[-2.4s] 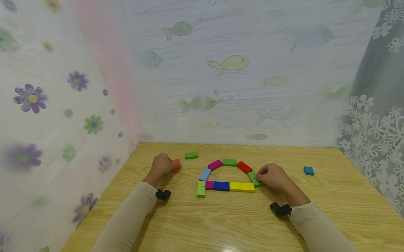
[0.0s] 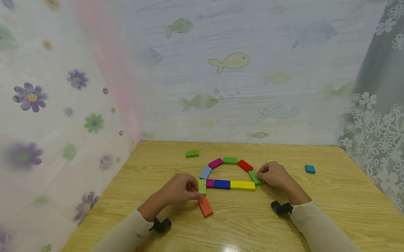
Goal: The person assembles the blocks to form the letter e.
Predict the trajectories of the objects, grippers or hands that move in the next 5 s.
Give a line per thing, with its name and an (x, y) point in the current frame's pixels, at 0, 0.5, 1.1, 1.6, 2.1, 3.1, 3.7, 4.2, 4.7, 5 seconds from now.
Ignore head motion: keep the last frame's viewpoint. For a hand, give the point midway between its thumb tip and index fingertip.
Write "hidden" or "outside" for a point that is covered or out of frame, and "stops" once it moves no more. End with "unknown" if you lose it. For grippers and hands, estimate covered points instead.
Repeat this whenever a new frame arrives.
left hand: (198, 197) (197, 201) (197, 199) (197, 199) (197, 199) (196, 190) (194, 168) (192, 156) (191, 151) (190, 152)

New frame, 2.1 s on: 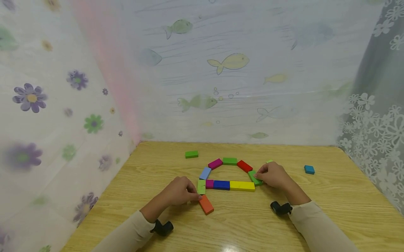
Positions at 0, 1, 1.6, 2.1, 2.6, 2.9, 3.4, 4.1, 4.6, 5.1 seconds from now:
green rectangular block: (192, 154) (192, 154) (192, 154) (192, 154) (192, 154) (192, 154) (192, 154) (195, 152) (199, 159) (204, 165)
left hand: (196, 199) (196, 191) (193, 169) (192, 157) (191, 151) (190, 152) (189, 153) (192, 153) (195, 159) (200, 166)

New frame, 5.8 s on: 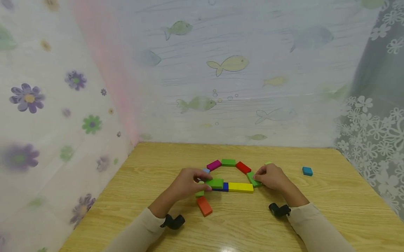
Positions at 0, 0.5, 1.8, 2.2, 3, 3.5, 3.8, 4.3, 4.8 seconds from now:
green rectangular block: (215, 183) (220, 200) (221, 220) stops
left hand: (210, 185) (215, 201) (217, 219) stops

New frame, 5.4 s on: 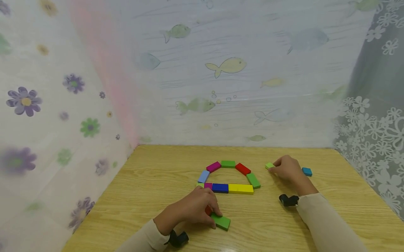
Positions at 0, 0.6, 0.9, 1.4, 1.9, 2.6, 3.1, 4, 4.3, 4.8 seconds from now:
small light green square block: (270, 166) (271, 169) (272, 170) (272, 173) (264, 184) (248, 212) (241, 224) (236, 225) stops
right hand: (269, 168) (270, 170) (271, 172) (271, 175) (262, 187) (247, 214) (241, 225) (235, 227) stops

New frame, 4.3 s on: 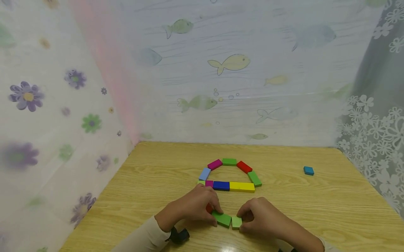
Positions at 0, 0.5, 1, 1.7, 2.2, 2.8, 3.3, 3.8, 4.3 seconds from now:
right hand: (235, 225) (236, 225) (235, 225) (238, 220) (251, 197) (271, 176) (290, 166) (305, 166) (304, 170)

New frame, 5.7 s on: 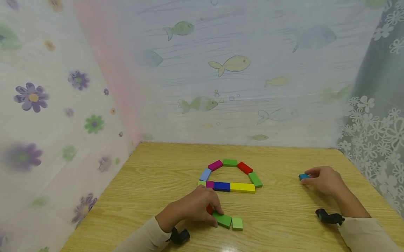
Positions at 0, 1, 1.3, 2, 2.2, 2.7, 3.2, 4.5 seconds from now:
small teal blue square block: (304, 176) (288, 179) (283, 181) (269, 195) (264, 203) (255, 218) (251, 222) (247, 222)
right hand: (301, 176) (284, 180) (279, 184) (266, 199) (261, 205) (253, 220) (249, 223) (245, 223)

